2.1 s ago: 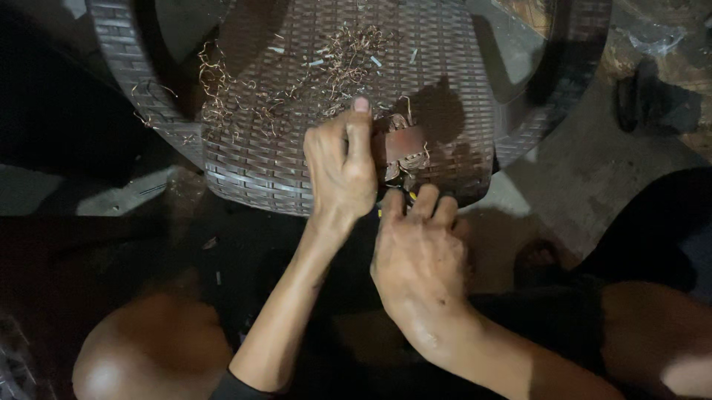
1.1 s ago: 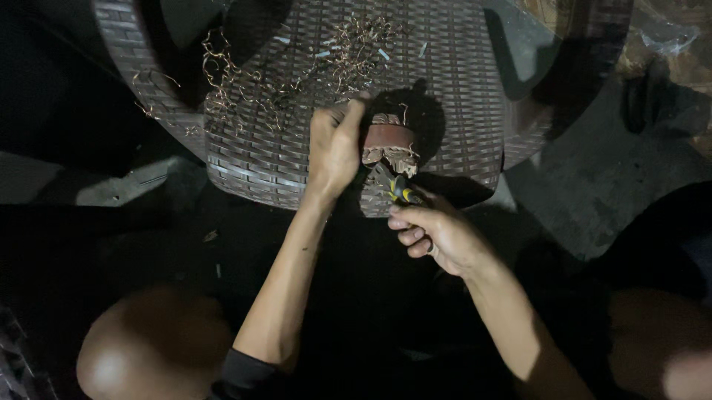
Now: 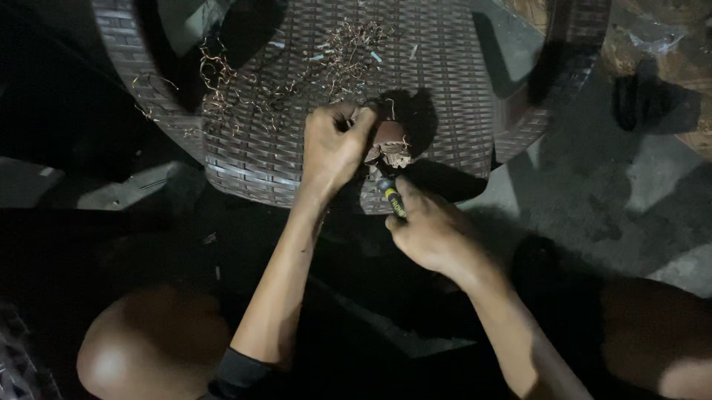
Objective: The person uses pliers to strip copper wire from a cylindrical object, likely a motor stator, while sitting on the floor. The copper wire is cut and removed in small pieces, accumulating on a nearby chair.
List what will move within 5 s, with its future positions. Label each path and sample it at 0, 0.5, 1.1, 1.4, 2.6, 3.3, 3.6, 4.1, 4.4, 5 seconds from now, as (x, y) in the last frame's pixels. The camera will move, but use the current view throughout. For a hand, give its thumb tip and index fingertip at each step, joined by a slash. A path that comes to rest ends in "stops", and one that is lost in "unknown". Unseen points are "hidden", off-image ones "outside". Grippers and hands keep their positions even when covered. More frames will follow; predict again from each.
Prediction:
yellow and black long-nose pliers: (389, 191) (398, 195) (389, 193) (387, 193) (408, 200) (401, 198) (402, 198) (401, 207) (422, 214) (401, 213)
left hand: (368, 111)/(366, 125) (371, 104)/(367, 131) (369, 110)/(367, 129) (366, 109)/(360, 136) (374, 111)/(360, 145) (383, 114)/(366, 147) (378, 114)/(371, 142) (352, 106)/(366, 117) (373, 118)/(366, 148) (375, 115)/(364, 148)
right hand: (393, 217)/(402, 176) (408, 230)/(413, 184) (399, 229)/(403, 190) (394, 225)/(400, 184) (431, 238)/(411, 224) (412, 232)/(418, 184) (408, 231)/(409, 210) (418, 258)/(411, 237) (429, 259)/(436, 220) (409, 249)/(414, 203)

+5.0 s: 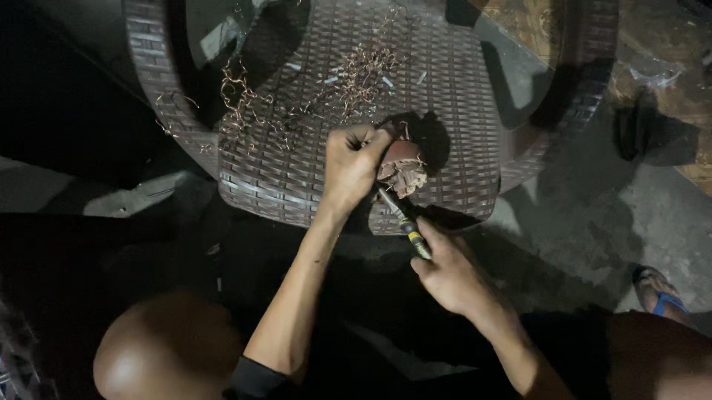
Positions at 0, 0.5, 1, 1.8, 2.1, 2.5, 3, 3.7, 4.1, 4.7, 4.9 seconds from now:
yellow and black long-nose pliers: (408, 226) (413, 219) (418, 226) (409, 229) (401, 217) (405, 218) (428, 255) (403, 222) (405, 220) (410, 222) (399, 212)
left hand: (389, 130)/(376, 162) (381, 123)/(373, 155) (387, 128)/(387, 157) (372, 124)/(376, 140) (376, 125)/(373, 148) (376, 123)/(372, 151) (372, 121)/(376, 149) (384, 127)/(382, 147) (383, 126)/(384, 139) (383, 128)/(383, 146) (386, 128)/(381, 150)
right hand: (415, 262)/(421, 217) (437, 267)/(432, 249) (427, 269)/(419, 240) (420, 267)/(407, 250) (418, 239)/(394, 233) (407, 252)/(409, 245) (441, 301)/(431, 282) (434, 247)/(392, 242) (438, 239)/(398, 231) (456, 235)/(404, 234) (439, 224)/(395, 219)

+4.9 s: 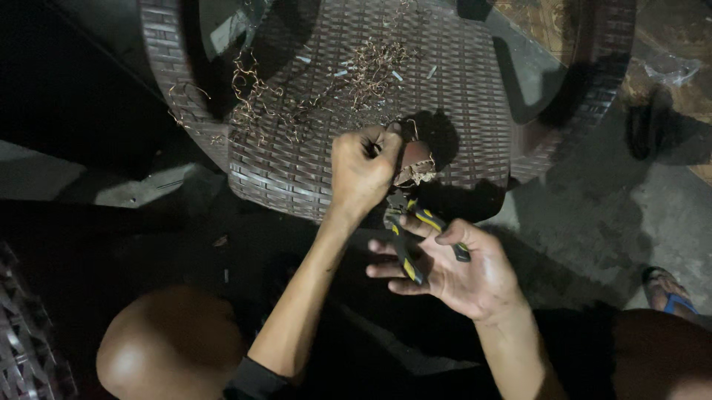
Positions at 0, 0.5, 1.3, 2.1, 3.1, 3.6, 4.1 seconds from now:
reddish-brown motor stator: (416, 160) (408, 155) (354, 144) (387, 153) (398, 145) stops
yellow and black long-nose pliers: (404, 217) (414, 229) (490, 272) (503, 164) (501, 269) (407, 231) (413, 234)
left hand: (393, 132)/(387, 154) (381, 130)/(379, 157) (321, 117)/(330, 144) (364, 121)/(368, 146) (386, 107)/(379, 129) (380, 115)/(381, 150) (377, 114)/(378, 148)
right hand: (445, 231)/(400, 224) (448, 262)/(418, 252) (482, 325)/(467, 283) (454, 190)/(474, 178) (475, 302)/(456, 262) (403, 273)/(405, 243) (407, 278)/(407, 258)

